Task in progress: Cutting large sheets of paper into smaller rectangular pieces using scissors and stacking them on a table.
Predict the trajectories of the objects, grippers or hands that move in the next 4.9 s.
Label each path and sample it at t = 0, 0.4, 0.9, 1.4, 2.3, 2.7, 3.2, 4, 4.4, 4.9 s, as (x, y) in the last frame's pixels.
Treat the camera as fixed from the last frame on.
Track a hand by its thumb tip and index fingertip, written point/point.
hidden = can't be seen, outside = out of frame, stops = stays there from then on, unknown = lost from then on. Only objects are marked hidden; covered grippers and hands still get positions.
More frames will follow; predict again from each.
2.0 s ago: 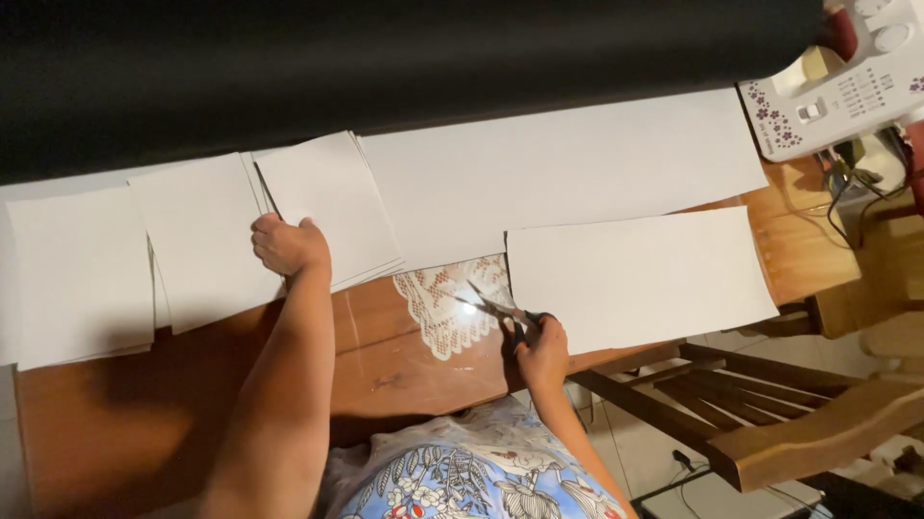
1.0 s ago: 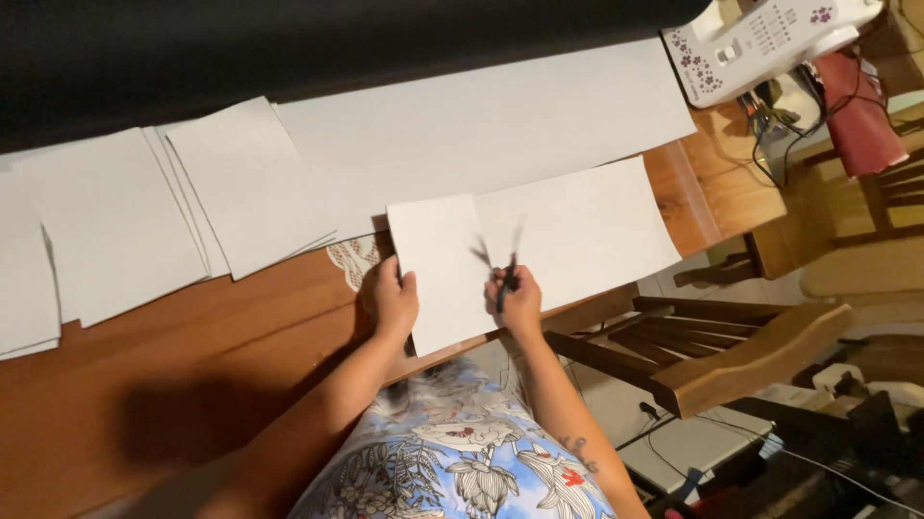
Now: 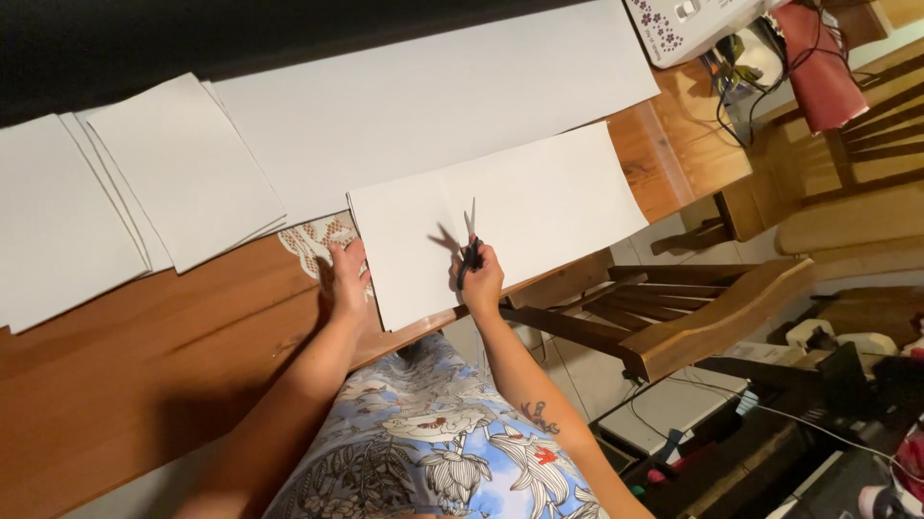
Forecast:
black-handled scissors: (471, 244) (454, 232) (453, 222) (452, 228) (502, 338) (480, 362) (457, 340) (466, 329) (469, 322) (465, 306)
left hand: (324, 247)/(354, 239) (333, 245)/(359, 240) (333, 258)/(359, 257) (384, 267)/(370, 265) (432, 287)/(424, 253) (426, 285)/(417, 249) stops
right hand: (452, 258)/(469, 254) (458, 258)/(467, 246) (463, 251)/(466, 242) (462, 255)/(464, 245) (488, 367)/(501, 372) (479, 390)/(488, 396) (464, 371)/(470, 380) (465, 363)/(475, 376) (455, 350)/(481, 367) (449, 332)/(471, 351)

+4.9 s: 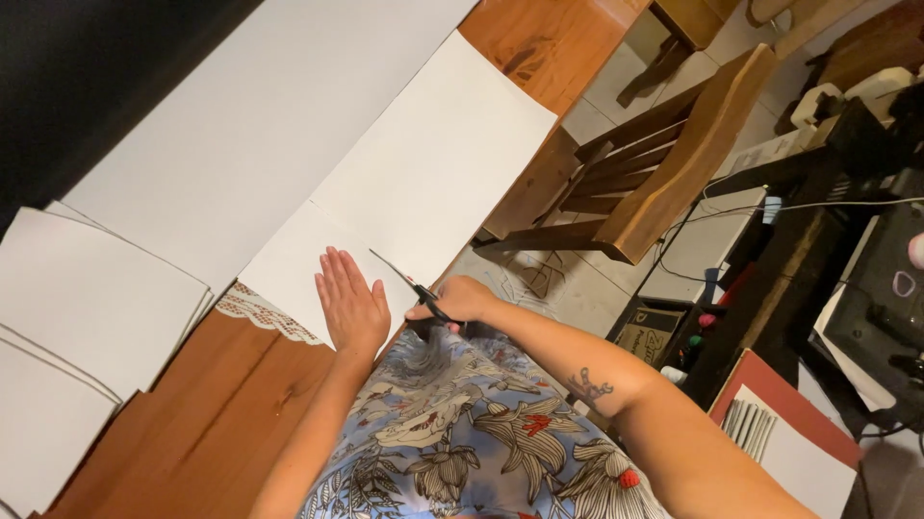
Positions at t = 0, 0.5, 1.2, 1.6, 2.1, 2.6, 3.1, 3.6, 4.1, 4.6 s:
black-handled scissors: (414, 287) (395, 275) (379, 261) (366, 251) (349, 239) (333, 228) (328, 199) (342, 259) (212, 172) (433, 123)
white rectangular paper template: (323, 280) (323, 280) (323, 280) (323, 280) (323, 280) (323, 280) (323, 280) (289, 270) (180, 213) (355, 186)
left hand: (378, 281)/(344, 252) (377, 281)/(342, 253) (372, 284)/(337, 253) (374, 281)/(337, 253) (376, 280)/(337, 254) (376, 278)/(337, 253) (376, 279)/(336, 254) (285, 301)/(246, 299) (207, 237)/(157, 234) (247, 258)/(245, 248)
right hand: (410, 321)/(443, 325) (395, 304)/(420, 309) (387, 289)/(405, 297) (373, 279)/(395, 288) (359, 266)/(376, 279) (352, 256)/(359, 265) (311, 234)/(347, 242) (328, 268)/(340, 248) (250, 198)/(240, 175) (398, 164)/(411, 142)

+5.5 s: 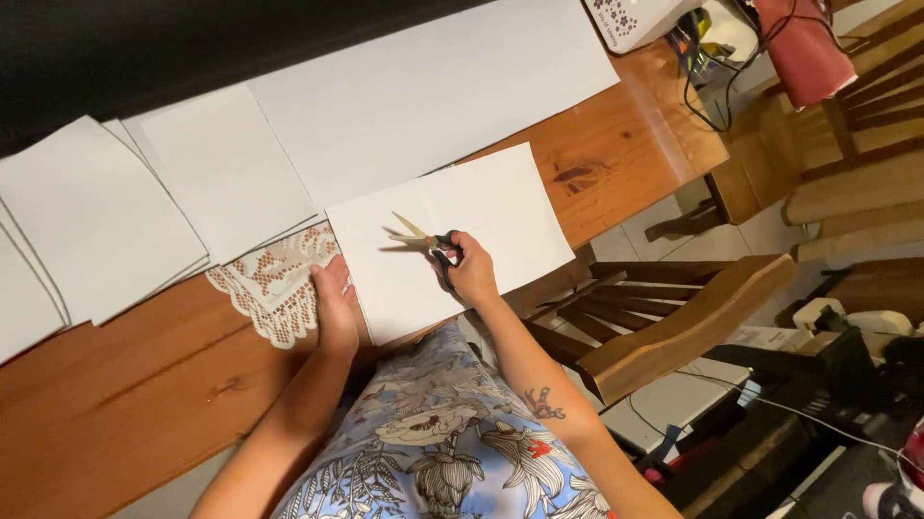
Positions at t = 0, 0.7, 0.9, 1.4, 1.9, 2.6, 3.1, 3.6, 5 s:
black-handled scissors: (432, 242) (466, 255) (487, 321) (486, 357) (472, 343) (476, 332) (469, 315) (462, 294) (442, 256)
left hand: (308, 270)/(335, 256) (382, 288)/(350, 258) (431, 295)/(418, 255) (435, 290)/(429, 256) (436, 293)/(429, 256) (435, 292)/(427, 254) (434, 293)/(423, 253) (432, 293)/(420, 253) (437, 289)/(415, 250)
right hand: (432, 262)/(444, 248) (447, 282)/(472, 264) (475, 360)/(497, 355) (497, 388)/(488, 386) (479, 372)/(479, 378) (462, 360)/(484, 377) (455, 336)/(475, 354) (445, 317)/(468, 336) (440, 283)/(449, 298)

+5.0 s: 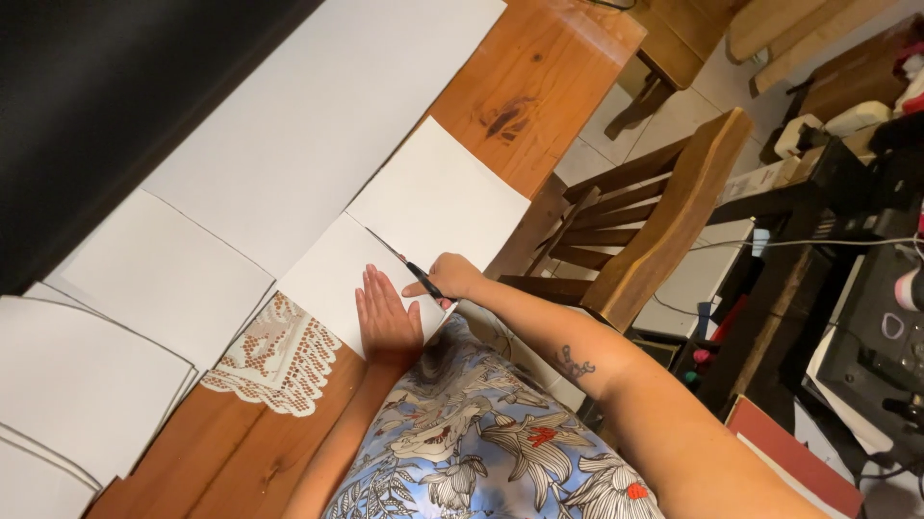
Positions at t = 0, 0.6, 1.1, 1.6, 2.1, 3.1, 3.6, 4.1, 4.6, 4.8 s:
black-handled scissors: (409, 265) (386, 251) (371, 237) (391, 270) (359, 265) (272, 238) (458, 210) (457, 216) (459, 206) (452, 197)
white rectangular paper template: (360, 291) (360, 291) (360, 291) (363, 296) (287, 289) (222, 247) (413, 233) stops
left hand: (418, 299)/(380, 273) (418, 298)/(380, 273) (418, 299)/(380, 273) (368, 332)/(315, 330) (274, 331)/(228, 328) (115, 316)/(78, 294) outside (94, 461)/(23, 467) (266, 313)/(264, 300) (335, 273)/(356, 266)
right hand: (418, 292)/(433, 301) (400, 275)/(408, 285) (374, 265)/(395, 269) (416, 287)/(420, 272) (334, 284)/(353, 265) (277, 239)/(271, 224) (443, 231)/(450, 219) (448, 232)/(452, 223) (450, 230)/(458, 212) (453, 227)/(461, 207)

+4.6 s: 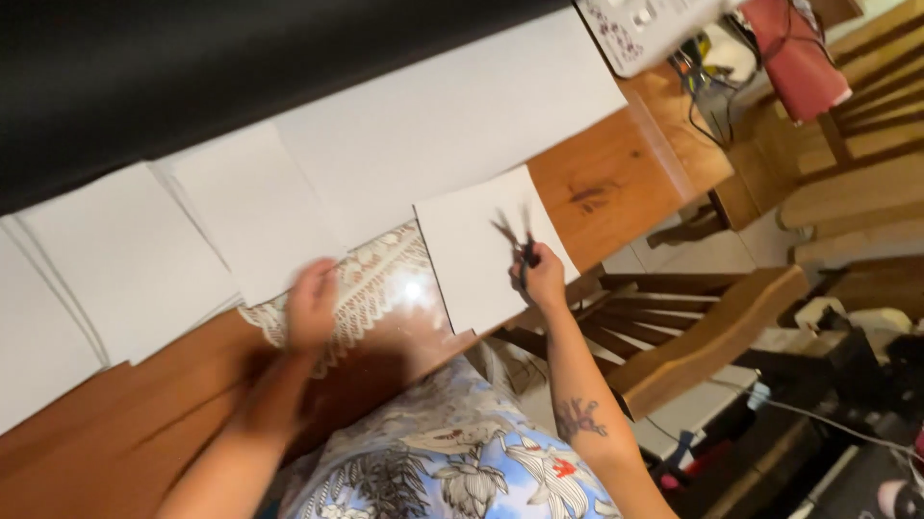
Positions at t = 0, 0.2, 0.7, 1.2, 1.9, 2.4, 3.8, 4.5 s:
black-handled scissors: (524, 252) (520, 242) (529, 233) (516, 229) (555, 267) (542, 380) (532, 342) (522, 320)
white paper strip: (527, 223) (527, 223) (529, 218) (530, 216) (512, 251) stops
left hand: (329, 276)/(331, 264) (401, 266)/(415, 267) (417, 267)/(436, 267) (416, 265)/(437, 265) (471, 305)/(447, 273) (497, 295)/(494, 260) (493, 300)/(490, 264) (491, 309)/(488, 272)
right hand: (508, 270)/(521, 257) (510, 269)/(524, 255) (518, 254)/(531, 243) (518, 252)/(527, 241) (530, 275)/(546, 270) (542, 407)/(541, 413) (519, 360)/(535, 379) (517, 338)/(527, 356)

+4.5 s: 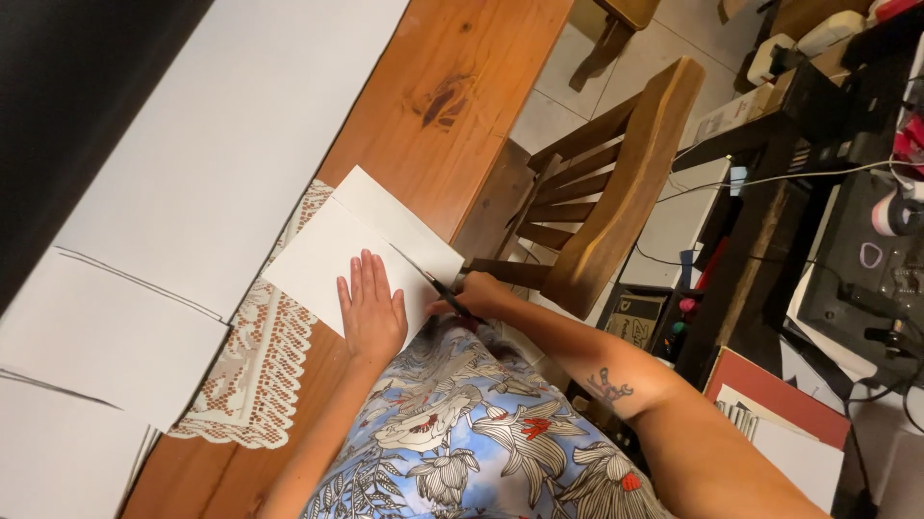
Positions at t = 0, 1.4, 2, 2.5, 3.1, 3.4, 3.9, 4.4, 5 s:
black-handled scissors: (436, 284) (391, 263) (361, 243) (354, 238) (374, 210) (360, 195) (373, 186) (354, 212) (354, 212)
white paper strip: (400, 229) (400, 229) (400, 229) (400, 229) (404, 182) (414, 156) (423, 142) stops
white rectangular paper template: (351, 280) (351, 280) (351, 280) (351, 280) (351, 286) (353, 291) (358, 294) (355, 307) (340, 321)
left hand: (401, 291)/(377, 257) (401, 291)/(371, 260) (399, 290)/(371, 262) (400, 291)/(371, 262) (399, 294)/(372, 263) (406, 295)/(370, 264) (364, 331)/(316, 324) (360, 381)/(336, 359) (225, 514)/(226, 488)
right hand: (441, 304)/(460, 314) (398, 287)/(424, 292) (380, 263)/(396, 271) (358, 261)/(389, 261) (399, 219)/(409, 217) (402, 202)/(409, 184) (420, 189)/(421, 168) (376, 322)/(402, 266) (363, 344)/(371, 300)

